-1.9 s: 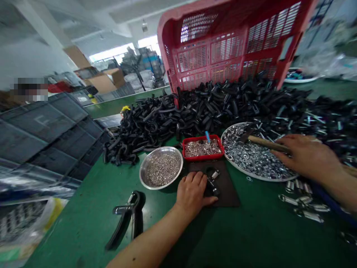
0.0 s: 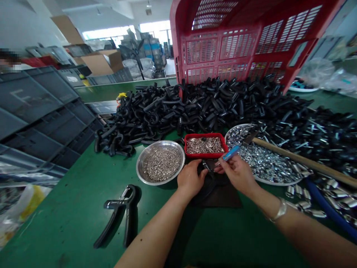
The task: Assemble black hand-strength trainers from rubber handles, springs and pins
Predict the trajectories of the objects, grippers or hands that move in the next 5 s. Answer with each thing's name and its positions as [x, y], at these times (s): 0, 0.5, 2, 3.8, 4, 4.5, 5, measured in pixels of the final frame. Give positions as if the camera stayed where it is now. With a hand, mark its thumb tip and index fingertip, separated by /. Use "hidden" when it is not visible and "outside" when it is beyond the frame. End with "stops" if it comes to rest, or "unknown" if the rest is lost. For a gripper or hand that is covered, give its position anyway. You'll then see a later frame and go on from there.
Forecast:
blue-handled pick tool: [228, 156] [232, 163] [222, 164] [202, 140] stops
black hand-strength trainer: [210, 181] [209, 179] [202, 180] [199, 188] [199, 188] [199, 188] [209, 180]
left hand: [206, 170]/[201, 160] [206, 170]/[201, 161] [205, 170]/[201, 161] [171, 166]/[170, 164] [174, 165]/[173, 166] [173, 155]/[174, 156] [205, 171]/[205, 171]
right hand: [220, 159]/[221, 159] [221, 165]/[223, 163] [215, 168]/[217, 167] [171, 157]/[172, 159] [172, 157]/[173, 160] [206, 155]/[201, 154] [225, 167]/[222, 168]

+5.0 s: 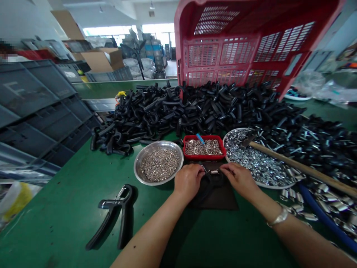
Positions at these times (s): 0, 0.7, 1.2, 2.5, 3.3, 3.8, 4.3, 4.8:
left hand: [203, 172]/[203, 172] [203, 172]/[202, 171] [210, 171]/[210, 172] [204, 167]/[206, 170] [201, 168]/[202, 165] [197, 174]/[201, 173] [203, 174]/[208, 162] [209, 176]/[219, 160]
right hand: [223, 169]/[220, 170] [223, 173]/[219, 174] [221, 171]/[216, 169] [209, 171]/[206, 170] [213, 178]/[212, 179] [209, 176]/[209, 176] [212, 179]/[208, 178] [216, 192]/[210, 181]

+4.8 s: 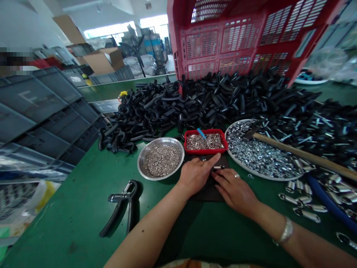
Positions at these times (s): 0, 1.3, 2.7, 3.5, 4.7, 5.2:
wooden-handled hammer: [295, 152] [295, 152] [277, 193] [282, 180] hidden [331, 156]
black hand-strength trainer: [211, 177] [214, 174] [214, 176] [209, 177] [120, 209] [125, 197]
left hand: [209, 169]/[219, 154] [210, 174]/[224, 160] [210, 187]/[214, 172] [209, 189]/[207, 166] [126, 217]/[116, 200] unknown
right hand: [217, 185]/[211, 175] [221, 187]/[211, 176] [306, 224]/[293, 196] [305, 219]/[301, 190] unknown

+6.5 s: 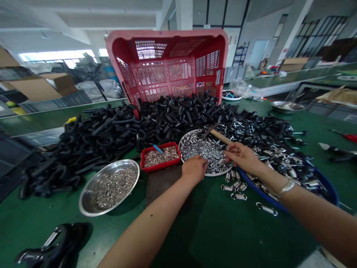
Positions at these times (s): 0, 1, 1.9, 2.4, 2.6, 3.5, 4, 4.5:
steel coil spring: [226, 154] [223, 147] [186, 170] [185, 169] [185, 169] [181, 166] [191, 163] [192, 162]
small metal spring connector: hidden [198, 155] [183, 173] [181, 172] [182, 172] hidden hidden hidden
left hand: [206, 164]/[207, 161] [202, 155]/[202, 156] [181, 173]/[180, 174] [180, 171]/[179, 174] [180, 172]/[180, 174] [178, 171]/[178, 175] [148, 144]/[143, 143] [129, 130]/[126, 127]
right hand: [224, 152]/[226, 149] [221, 148]/[223, 149] [180, 162]/[188, 168] [184, 160]/[189, 165] [183, 160]/[189, 165] [177, 172]/[179, 165] [186, 167]/[187, 162] [187, 165]/[189, 160]

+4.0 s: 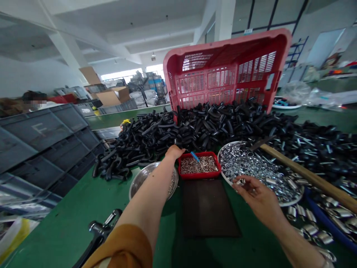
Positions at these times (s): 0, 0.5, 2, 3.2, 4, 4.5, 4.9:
steel coil spring: [242, 182] [243, 181] [201, 183] [204, 186] [207, 187] [204, 185] [204, 185]
black rubber handle: hidden [169, 135] [203, 204] [204, 206] [204, 208] [205, 210] [207, 208]
left hand: [186, 150]/[181, 149] [174, 135]/[171, 132] [199, 182]/[205, 189] [201, 183]/[211, 190] [204, 184]/[212, 190] [207, 185]/[210, 189] [208, 185]/[211, 189]
right hand: [235, 185]/[235, 179] [237, 184]/[236, 178] [240, 165]/[238, 163] [216, 188]/[213, 187] [214, 190]/[210, 191] [209, 192]/[207, 188] [287, 147]/[286, 143]

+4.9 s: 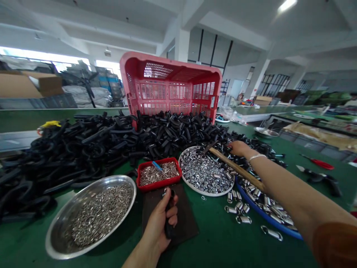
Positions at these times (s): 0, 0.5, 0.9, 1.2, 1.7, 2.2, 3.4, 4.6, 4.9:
steel coil spring: [166, 191] [166, 191] [165, 188] [166, 187] [162, 190] [160, 186] [163, 188] [180, 203] [182, 210]
black rubber handle: [168, 216] [168, 217] [163, 216] [163, 217] [165, 211] [164, 204] [163, 203] [167, 217] [169, 228]
adjusting screw with black knob: hidden [188, 180] [172, 196] [168, 211] [173, 210] [176, 194] [176, 196] [173, 225] [174, 236]
left hand: [170, 190]/[173, 194] [167, 189]/[172, 195] [161, 192]/[170, 196] [160, 204]/[171, 200] [168, 209]/[172, 204] [172, 197]/[173, 192] [176, 196]/[172, 196] [176, 232]/[167, 210] [178, 248]/[173, 225]
right hand: [224, 148]/[224, 146] [194, 174]/[187, 167] [176, 201]/[170, 192] [173, 223]/[165, 210] [174, 217]/[174, 205] [177, 195]/[182, 208] [175, 192]/[180, 204] [184, 201]/[178, 199] [181, 208]/[178, 209]

